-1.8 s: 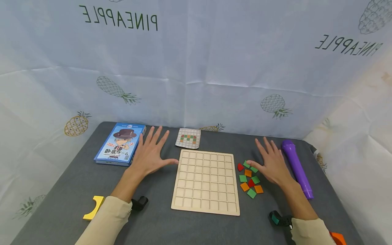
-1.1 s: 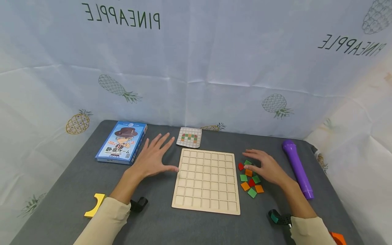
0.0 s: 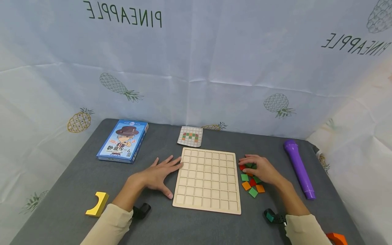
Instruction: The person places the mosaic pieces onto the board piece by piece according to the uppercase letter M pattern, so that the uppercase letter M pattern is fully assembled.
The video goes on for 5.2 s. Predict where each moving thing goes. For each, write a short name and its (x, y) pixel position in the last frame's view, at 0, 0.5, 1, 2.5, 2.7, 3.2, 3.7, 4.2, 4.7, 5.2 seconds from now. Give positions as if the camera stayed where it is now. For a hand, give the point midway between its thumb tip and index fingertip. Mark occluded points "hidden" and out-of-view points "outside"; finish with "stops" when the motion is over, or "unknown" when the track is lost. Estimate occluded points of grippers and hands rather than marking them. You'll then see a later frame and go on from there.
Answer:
red quarter-circle mosaic tile: (242, 167) (241, 167) (241, 166) (221, 163) (217, 164) (207, 167) (200, 168) (195, 168) stops
right hand: (242, 169) (243, 169) (243, 168) (221, 165) (216, 167) (205, 171) (197, 171) (194, 170) stops

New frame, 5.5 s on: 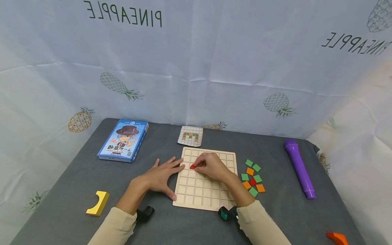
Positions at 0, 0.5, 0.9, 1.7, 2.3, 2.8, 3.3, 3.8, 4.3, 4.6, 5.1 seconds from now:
right hand: (194, 170) (194, 170) (194, 170) (204, 165) (221, 164) (238, 161) (248, 160) (250, 164) stops

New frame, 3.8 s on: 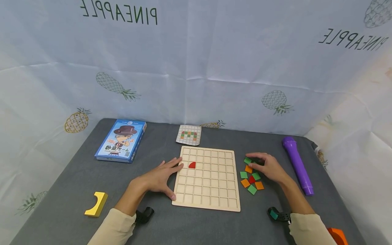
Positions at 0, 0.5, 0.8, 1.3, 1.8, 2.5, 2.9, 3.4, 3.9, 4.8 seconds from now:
green square mosaic tile: (247, 161) (247, 162) (247, 162) (248, 162) (249, 160) (233, 157) (222, 160) (210, 163) (201, 166) (199, 166)
right hand: (249, 162) (247, 163) (248, 164) (248, 164) (248, 163) (234, 160) (223, 163) (211, 167) (201, 169) (198, 170)

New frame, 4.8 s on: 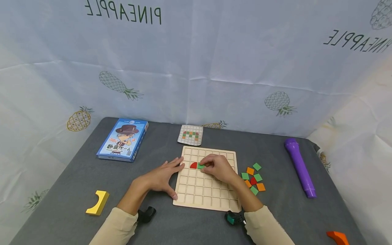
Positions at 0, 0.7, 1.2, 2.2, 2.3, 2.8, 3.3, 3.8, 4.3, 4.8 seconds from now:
right hand: (200, 170) (199, 170) (200, 170) (221, 165) (226, 164) (249, 165) (255, 171) (253, 174) stops

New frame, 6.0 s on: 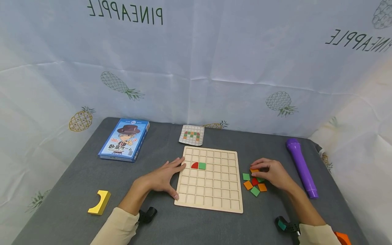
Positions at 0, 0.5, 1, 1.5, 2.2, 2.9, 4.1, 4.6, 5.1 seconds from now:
orange square mosaic tile: (254, 171) (243, 165) (226, 167) (216, 168) (210, 167) stops
right hand: (252, 175) (244, 169) (227, 170) (216, 171) (210, 169) (209, 170) (211, 171) (222, 168) (247, 169)

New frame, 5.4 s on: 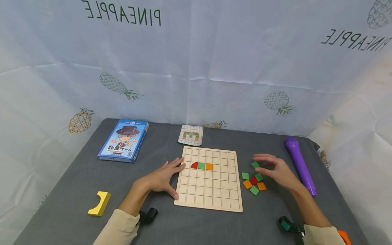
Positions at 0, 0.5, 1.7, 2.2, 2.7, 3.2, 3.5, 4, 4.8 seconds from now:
green square mosaic tile: (255, 165) (255, 165) (255, 166) (255, 166) (256, 164) (247, 162) (238, 164) (225, 166) (218, 167)
right hand: (257, 166) (258, 166) (256, 168) (257, 169) (257, 166) (248, 165) (239, 167) (226, 168) (217, 170)

